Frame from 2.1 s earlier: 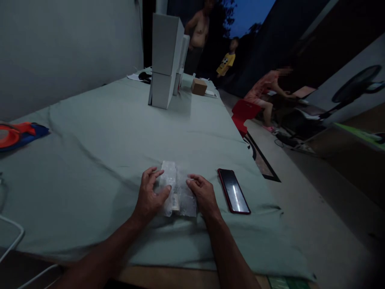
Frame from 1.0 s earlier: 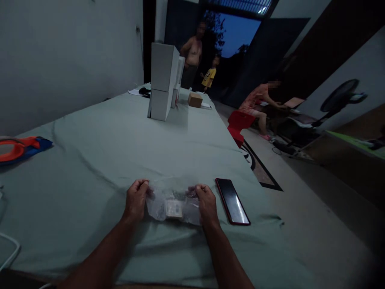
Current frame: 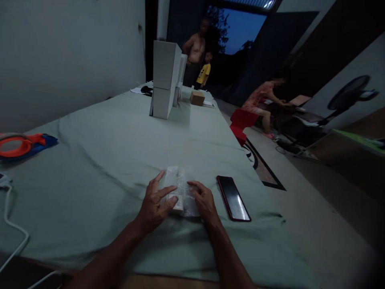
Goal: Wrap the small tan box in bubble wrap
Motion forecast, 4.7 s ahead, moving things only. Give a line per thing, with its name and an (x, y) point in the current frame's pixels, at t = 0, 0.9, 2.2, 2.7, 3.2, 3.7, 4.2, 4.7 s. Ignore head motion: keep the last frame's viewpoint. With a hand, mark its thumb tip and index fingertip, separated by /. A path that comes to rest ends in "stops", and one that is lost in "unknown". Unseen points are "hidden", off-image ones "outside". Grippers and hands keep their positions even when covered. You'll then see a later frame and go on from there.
clear bubble wrap sheet: (180, 193) (176, 190) (173, 198) (174, 200) (172, 200) (169, 205) (165, 206) (166, 205)
left hand: (174, 198)/(177, 188) (159, 172)/(161, 170) (157, 235)/(166, 237) (162, 238)/(166, 242) (164, 254)/(169, 249) (166, 263)/(169, 253) (159, 263)/(165, 255) (171, 268)/(176, 270)
right hand: (191, 188)/(187, 183) (194, 188)/(190, 187) (269, 282)/(257, 266) outside (285, 275)/(270, 264) (184, 205)/(176, 206) (217, 231)/(211, 212) (222, 265)/(221, 235)

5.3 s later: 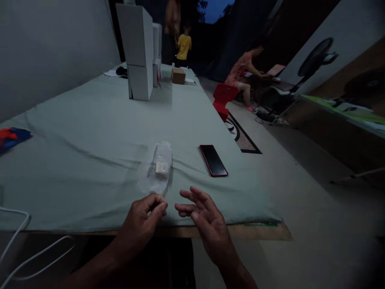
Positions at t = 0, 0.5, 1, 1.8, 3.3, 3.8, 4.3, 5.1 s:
small tan box: (161, 169) (161, 169) (159, 169) (163, 170) (163, 170) (197, 178) (166, 165) (164, 171)
clear bubble wrap sheet: (156, 170) (156, 170) (157, 162) (159, 173) (159, 166) (158, 172) stops
left hand: (166, 201)/(165, 214) (149, 248)/(157, 259) (147, 177)/(159, 166) (158, 197)/(157, 168) (169, 201)/(170, 177) (177, 216)/(178, 192) (177, 216)/(179, 191) (143, 200)/(153, 196)
right hand: (192, 210)/(191, 189) (189, 184)/(180, 176) (163, 179)/(159, 176) (182, 184)/(173, 179) (173, 179)/(166, 176) (197, 182)/(192, 169) (171, 171)/(169, 159) (166, 177)/(166, 162)

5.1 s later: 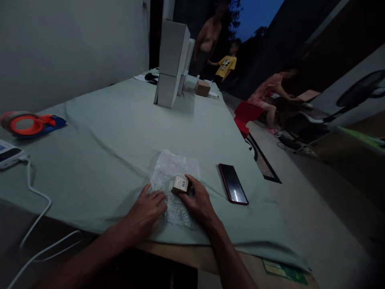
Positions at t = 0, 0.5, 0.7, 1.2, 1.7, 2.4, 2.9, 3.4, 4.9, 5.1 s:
small tan box: (180, 185) (179, 185) (178, 186) (180, 186) (181, 187) (181, 194) (178, 195) hidden hidden hidden
clear bubble wrap sheet: (174, 186) (175, 185) (176, 180) (179, 175) (180, 173) (180, 183) (179, 178) (171, 177) (183, 179) (183, 180)
left hand: (155, 213)/(165, 211) (155, 206)/(161, 208) (162, 198)/(167, 199) (168, 200)/(174, 187) (174, 183)/(178, 182) (174, 187)/(176, 188) (171, 186)/(175, 186) (159, 182)/(152, 169) (178, 197)/(185, 193) (179, 198)/(185, 195)
right hand: (181, 192)/(184, 176) (182, 194)/(184, 177) (182, 193)/(182, 180) (189, 204)/(190, 187) (187, 187)/(189, 190) (188, 189)/(190, 192) (180, 201)/(177, 195) (177, 197)/(172, 189) (192, 195)/(196, 181) (192, 190)/(195, 179)

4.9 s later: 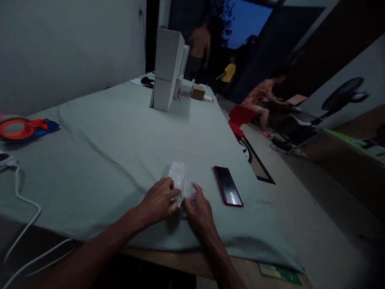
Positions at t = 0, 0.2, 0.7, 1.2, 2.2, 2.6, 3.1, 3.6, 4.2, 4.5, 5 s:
clear bubble wrap sheet: (179, 183) (179, 183) (177, 182) (176, 181) (176, 185) (177, 183) (177, 182) (177, 182) (174, 203) (177, 191) (175, 193)
left hand: (173, 201)/(180, 197) (174, 202)/(180, 199) (173, 201)/(181, 190) (174, 197)/(176, 182) (174, 200)/(179, 190) (174, 201)/(179, 180) (175, 201)/(183, 196) (175, 200)/(181, 193) (170, 199)/(172, 190) (169, 197)/(173, 182) (175, 199)/(169, 171)
right hand: (187, 199)/(192, 184) (187, 194)/(190, 182) (185, 196)/(185, 185) (180, 207)/(178, 182) (191, 192)/(191, 176) (184, 192)/(182, 176) (192, 182)/(193, 174) (180, 174)/(183, 176) (180, 212)/(176, 199) (181, 195)/(179, 189) (181, 188)/(180, 184)

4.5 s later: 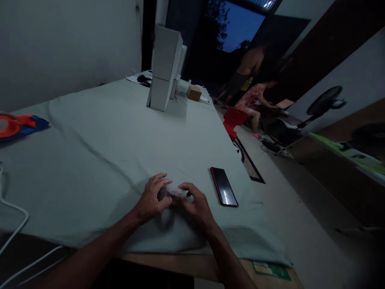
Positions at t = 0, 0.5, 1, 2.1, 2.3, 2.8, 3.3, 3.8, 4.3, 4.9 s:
clear bubble wrap sheet: (176, 193) (173, 195) (173, 193) (173, 199) stops
left hand: (167, 199)/(172, 183) (173, 200)/(167, 172) (173, 201)/(171, 174) (173, 195)/(173, 176) (174, 194)/(173, 176) (172, 191)/(171, 176) (172, 191)/(173, 177) (172, 190)/(175, 179) (173, 191)/(176, 186) (172, 190)/(174, 184)
right hand: (179, 196)/(177, 190) (180, 190)/(178, 185) (176, 197)/(178, 182) (175, 187)/(172, 191) (176, 190)/(171, 191) (177, 192)/(173, 191) (178, 193)/(173, 191) (178, 189)/(175, 189) (176, 202)/(172, 195) (176, 204)/(171, 199)

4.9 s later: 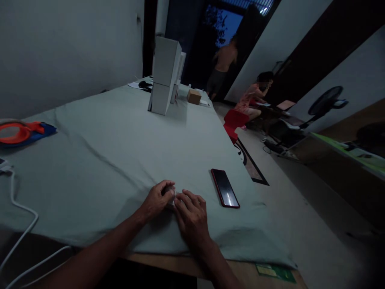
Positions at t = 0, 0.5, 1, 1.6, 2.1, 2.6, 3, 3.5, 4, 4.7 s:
small tan box: hidden hidden (174, 202) (176, 199) (176, 200) (180, 195) (182, 200) (190, 195) stops
clear bubble wrap sheet: (174, 198) (172, 197) (174, 201) (176, 199) (176, 199) (180, 188) (181, 190) (180, 191) (179, 195) (184, 190)
left hand: (174, 192)/(176, 185) (174, 193)/(176, 182) (165, 186)/(167, 181) (167, 192)/(170, 192) (169, 205)/(176, 184) (171, 198)/(174, 179) (174, 196)/(176, 188) (171, 182)/(175, 174) (177, 169)/(177, 170) (178, 182)/(179, 176)
right hand: (178, 205)/(172, 200) (179, 207)/(173, 201) (197, 207)/(193, 204) (186, 193)/(185, 184) (178, 186)/(176, 180) (187, 165)/(186, 163) (197, 165)/(196, 162) (192, 176)/(192, 173) (193, 174)/(191, 179) (199, 174)/(196, 178)

